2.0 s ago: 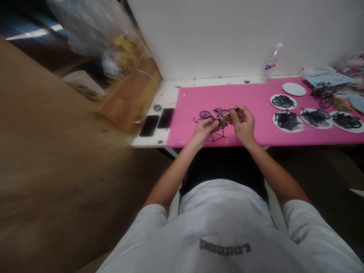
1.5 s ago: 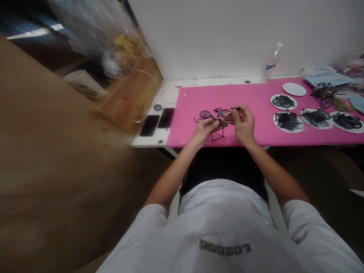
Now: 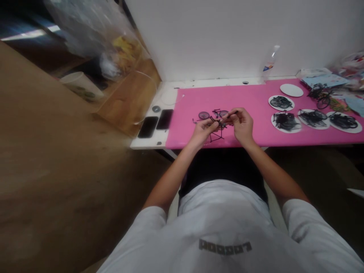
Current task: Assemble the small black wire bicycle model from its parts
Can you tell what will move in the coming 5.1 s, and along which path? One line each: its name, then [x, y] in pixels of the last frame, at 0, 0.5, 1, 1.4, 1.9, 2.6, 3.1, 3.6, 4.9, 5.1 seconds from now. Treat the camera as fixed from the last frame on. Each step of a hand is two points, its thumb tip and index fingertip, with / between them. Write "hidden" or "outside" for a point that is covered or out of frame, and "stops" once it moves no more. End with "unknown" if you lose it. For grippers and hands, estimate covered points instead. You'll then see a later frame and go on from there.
black model bicycle frame: [216, 131] [216, 131] [216, 130] [216, 130] [215, 130] [215, 126] [211, 124] stops
small dark screwdriver: [230, 114] [231, 113] [231, 113] [230, 113] [230, 113] [230, 116] [228, 121] [227, 125] stops
left hand: [219, 123]/[219, 122] [220, 123]/[220, 121] [220, 124]/[221, 121] [221, 124]/[221, 120] [220, 124]/[220, 121] [221, 124]/[220, 122] [215, 125]/[215, 121] [212, 127]/[214, 125] stops
right hand: [232, 113]/[230, 114] [233, 112]/[231, 112] [233, 111]/[230, 111] [232, 111]/[230, 111] [231, 112]/[230, 111] [227, 115]/[231, 117] [220, 121]/[222, 120] [219, 123]/[221, 128] [219, 125]/[221, 126] [218, 126]/[221, 125]

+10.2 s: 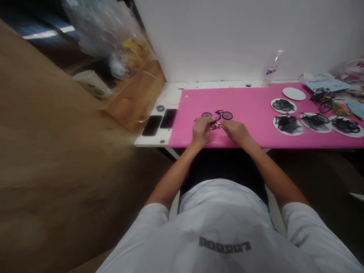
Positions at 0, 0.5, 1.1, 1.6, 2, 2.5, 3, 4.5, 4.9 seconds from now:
black model bicycle frame: [211, 124] [211, 123] [211, 123] [211, 124] [212, 126] [215, 129] [219, 129] [214, 124] [215, 124]
small dark screwdriver: [227, 126] [226, 126] [224, 126] [227, 126] [238, 117] [233, 121] stops
left hand: [210, 121]/[214, 121] [210, 123]/[215, 122] [211, 123]/[216, 122] [211, 122]/[215, 121] [214, 116]/[212, 113] [219, 119]/[218, 116] [220, 119]/[220, 119] [218, 116]/[217, 118] [219, 117]/[217, 118]
right hand: [220, 126]/[218, 125] [220, 121]/[219, 132] [220, 127]/[219, 131] [221, 122]/[219, 133] [230, 114]/[226, 119] [222, 120]/[223, 121] [222, 119]/[226, 123] [220, 121]/[224, 125] [221, 121]/[224, 122]

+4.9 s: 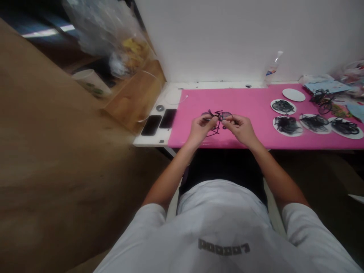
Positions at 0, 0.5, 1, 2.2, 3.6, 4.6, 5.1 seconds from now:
small dark screwdriver: [230, 121] [240, 117] [235, 122] [228, 127] [221, 127] stops
left hand: [218, 118]/[217, 118] [220, 123]/[216, 117] [221, 127]/[219, 122] [216, 125]/[217, 121] [208, 123]/[212, 123] [211, 126]/[214, 127] [208, 124]/[214, 125]
right hand: [220, 121]/[223, 123] [233, 115]/[231, 116] [227, 121]/[225, 121] [221, 128]/[220, 124] [216, 128]/[217, 128] [217, 129]/[218, 130] [217, 129]/[216, 132]

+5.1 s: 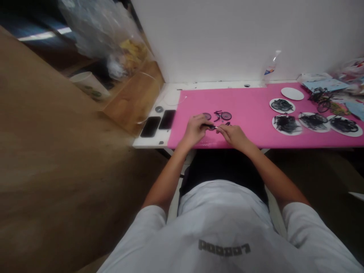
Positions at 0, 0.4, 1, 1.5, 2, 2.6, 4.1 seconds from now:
small dark screwdriver: [222, 128] [223, 128] [226, 127] [225, 127] [227, 127] [228, 125] [233, 123]
left hand: [208, 125]/[213, 125] [208, 125]/[213, 125] [211, 125]/[214, 123] [211, 125]/[214, 123] [210, 125]/[215, 124] [215, 127]/[215, 118] [215, 128]/[211, 122]
right hand: [217, 129]/[216, 132] [216, 126]/[217, 136] [217, 126]/[217, 128] [218, 126]/[220, 128] [218, 126]/[220, 130] [221, 123]/[219, 130] [223, 123]/[222, 123]

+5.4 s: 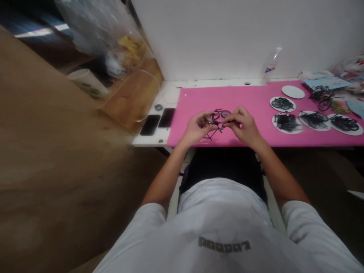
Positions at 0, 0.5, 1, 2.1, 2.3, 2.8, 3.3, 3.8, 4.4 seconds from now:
small dark screwdriver: [231, 122] [229, 123] [228, 124] [228, 124] [226, 125] [225, 125] [227, 124] [230, 117] [230, 118]
left hand: [219, 128]/[217, 114] [218, 126]/[215, 119] [218, 125]/[215, 122] [209, 123]/[215, 123] [209, 122]/[213, 122] [208, 123]/[213, 124] [211, 122]/[213, 121] [218, 125]/[215, 123] [220, 128]/[216, 125]
right hand: [223, 123]/[222, 123] [221, 125]/[220, 123] [220, 126]/[220, 124] [218, 122]/[220, 129] [217, 124]/[218, 128] [218, 124]/[217, 132] [219, 121]/[219, 130] [219, 121]/[227, 123] [218, 123]/[231, 123]

